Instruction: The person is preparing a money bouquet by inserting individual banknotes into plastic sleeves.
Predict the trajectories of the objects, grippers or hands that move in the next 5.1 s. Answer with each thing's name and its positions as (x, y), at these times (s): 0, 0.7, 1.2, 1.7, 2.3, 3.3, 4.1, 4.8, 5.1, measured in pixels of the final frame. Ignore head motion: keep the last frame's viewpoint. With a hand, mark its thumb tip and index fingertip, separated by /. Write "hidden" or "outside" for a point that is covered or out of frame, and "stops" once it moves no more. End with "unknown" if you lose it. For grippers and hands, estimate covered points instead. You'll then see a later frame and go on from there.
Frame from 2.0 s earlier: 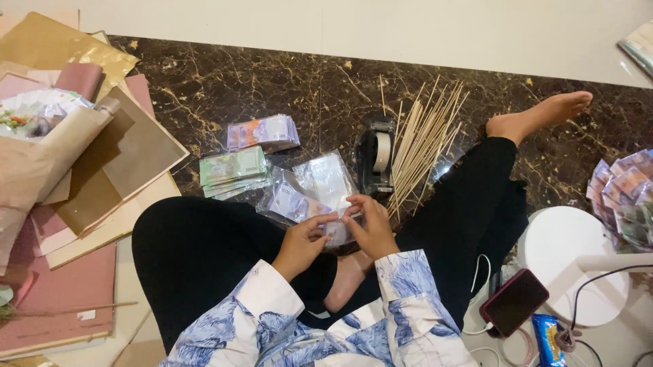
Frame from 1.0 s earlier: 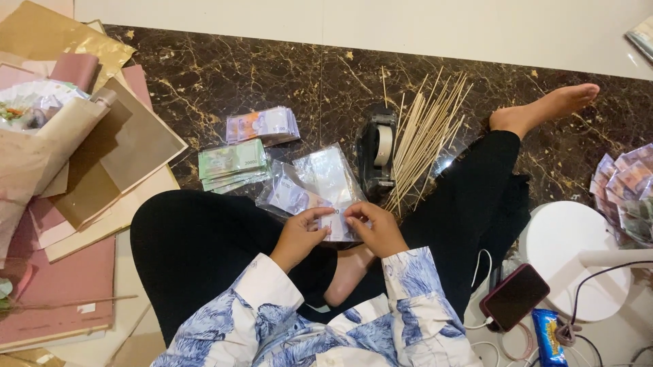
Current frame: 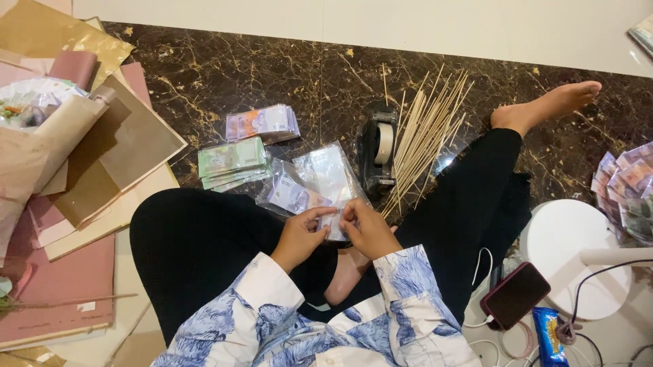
purple banknote in clear sleeve: (314, 210) (314, 210) (317, 211) (321, 214) (340, 212) (337, 206) (268, 124) (257, 119) (257, 120)
left hand: (328, 231)/(334, 210) (327, 232)/(335, 209) (329, 236)/(338, 215) (328, 234)/(338, 214) (316, 219)/(319, 194) (311, 211)/(314, 200) (255, 138)/(252, 134) (258, 138)/(253, 122) (278, 154)/(279, 131)
right hand: (343, 224)/(346, 214) (339, 226)/(345, 215) (336, 233)/(339, 200) (338, 234)/(338, 208) (367, 212)/(369, 199) (366, 200)/(370, 188) (352, 206)/(352, 195) (356, 212)/(357, 205) (359, 219)/(358, 217)

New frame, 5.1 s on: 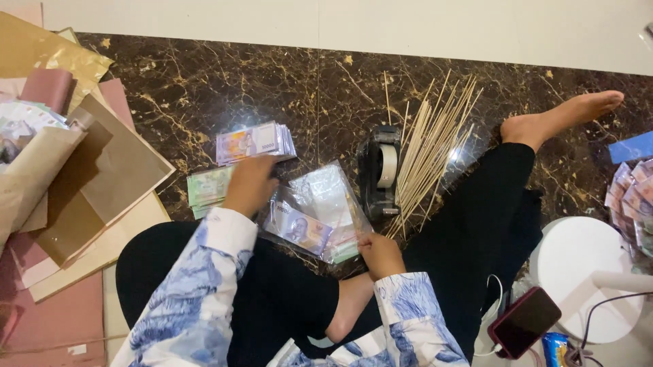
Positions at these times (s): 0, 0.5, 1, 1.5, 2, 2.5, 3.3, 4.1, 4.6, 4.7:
clear plastic sleeve: hidden (328, 200) (325, 200) (328, 204) (330, 209) (335, 226) (327, 229) (322, 225) stops
left hand: (273, 183)/(274, 159) (338, 265)/(330, 223) (330, 235)/(327, 235) (340, 244)/(334, 246) (337, 247)/(331, 247) (350, 272)/(352, 229) (315, 251)/(314, 248) (318, 269)/(316, 262) (317, 272)/(314, 266) (318, 273)/(314, 267)
right hand: (362, 249)/(361, 247) (365, 239)/(366, 230) (356, 233)/(355, 222) (350, 233)/(355, 231) (358, 241)/(360, 239) (373, 244)/(367, 243) (328, 250)/(345, 248) (346, 239)/(349, 236) (338, 243)/(342, 240) (338, 241)/(341, 237)

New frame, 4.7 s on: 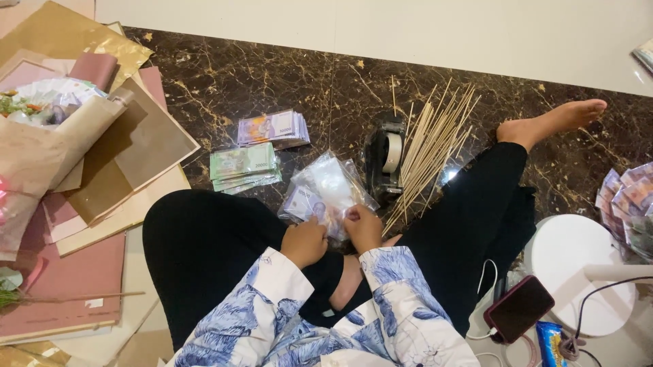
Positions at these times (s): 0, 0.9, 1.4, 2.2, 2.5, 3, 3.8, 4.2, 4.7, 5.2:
purple banknote: (318, 210) (320, 211) (323, 209) (393, 204) (383, 193) (362, 224) (347, 218) (350, 217) (362, 212) (346, 210)
clear plastic sleeve: (329, 200) (329, 201) (330, 201) (332, 213) (333, 213) (331, 208) (341, 221) (342, 222) (341, 220) (342, 227)
left hand: (325, 240)/(322, 238) (326, 241)/(323, 236) (326, 240)/(323, 237) (318, 212)/(317, 205) (324, 214)/(316, 208) (312, 205)/(305, 199) (320, 209)/(319, 204) (319, 210)/(319, 206) (320, 210)/(316, 202) (346, 238)/(349, 233)
right hand: (344, 219)/(347, 216) (349, 219)/(351, 217) (351, 217)/(357, 211) (421, 205)/(430, 200) (406, 208)/(410, 201) (390, 221)/(389, 210) (379, 219)/(378, 209) (380, 218)/(381, 208) (380, 220)/(391, 201) (368, 217)/(355, 205)

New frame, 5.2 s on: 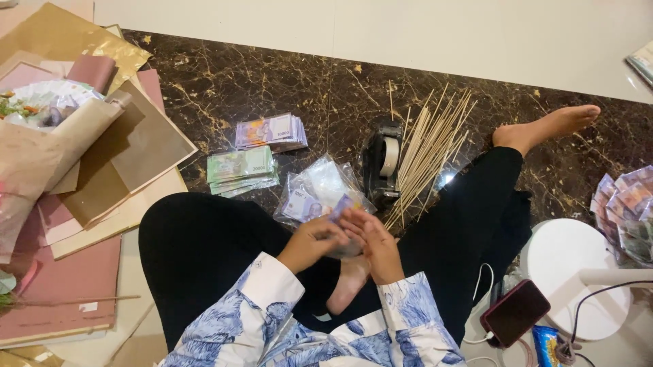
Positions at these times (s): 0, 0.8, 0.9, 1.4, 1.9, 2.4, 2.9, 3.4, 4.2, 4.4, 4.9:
purple banknote: (345, 212) (343, 209) (343, 209) (345, 213) (355, 196) (364, 188) (359, 206) (342, 209) (334, 214) (335, 218) (338, 219)
clear plastic sleeve: (341, 229) (336, 220) (336, 221) (338, 220) (330, 199) (336, 197) (336, 207) (335, 202) (331, 207) (331, 211) (334, 213)
left hand: (345, 240)/(348, 235) (319, 205)/(317, 203) (317, 205)/(316, 203) (325, 212)/(323, 207) (335, 224)/(332, 224) (312, 202)/(335, 220) (313, 206)/(315, 204) (302, 199)/(304, 200) (302, 198)/(303, 199) (310, 199)/(310, 197) (316, 202)/(315, 199)
right hand: (367, 219)/(353, 207) (362, 228)/(368, 215) (366, 228)/(370, 216) (366, 225)/(370, 210) (367, 220)/(368, 204) (358, 228)/(375, 203) (375, 222)/(386, 202) (355, 224)/(360, 215) (352, 228)/(357, 221) (357, 230)/(360, 221) (359, 230)/(362, 218)

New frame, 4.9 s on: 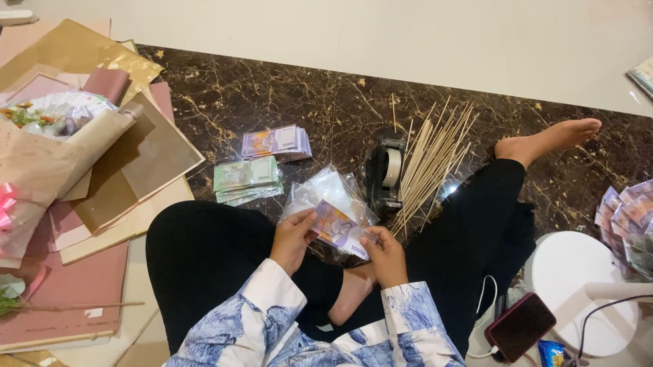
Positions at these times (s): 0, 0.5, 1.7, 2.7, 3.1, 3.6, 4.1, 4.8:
purple banknote: (341, 229) (332, 224) (328, 222) stops
left hand: (319, 212)/(319, 210) (342, 227)/(339, 225) (337, 230)/(331, 219) (340, 231)/(335, 220) (337, 229)/(332, 221) (340, 231)/(332, 218) stops

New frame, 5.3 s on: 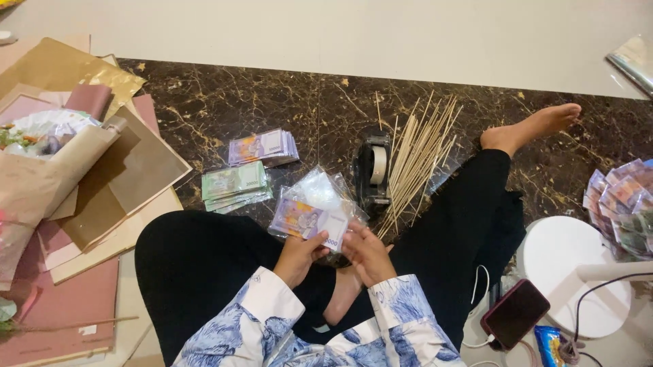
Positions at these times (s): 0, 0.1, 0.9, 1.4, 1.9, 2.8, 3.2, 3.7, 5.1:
purple banknote: (311, 223) (314, 221) (332, 229) (334, 227) (335, 223) (353, 213) (360, 225) (350, 225) (334, 216)
clear plastic sleeve: (311, 222) (314, 220) (332, 227) (334, 227) (335, 223) (353, 213) (360, 225) (350, 225) (334, 216)
left hand: (328, 231)/(323, 225) (329, 230)/(324, 223) (333, 240)/(325, 212) (321, 236)/(317, 225) (324, 236)/(323, 215) (333, 242)/(318, 209) (338, 251)/(330, 213) (330, 238)/(328, 215) (324, 239)/(314, 206)
right hand: (346, 234)/(347, 222) (344, 234)/(348, 223) (340, 235)/(345, 227) (332, 242)/(334, 230) (332, 241)/(339, 231) (340, 234)/(340, 238) (341, 230)/(343, 228) (331, 235)/(335, 227) (379, 198)/(384, 198)

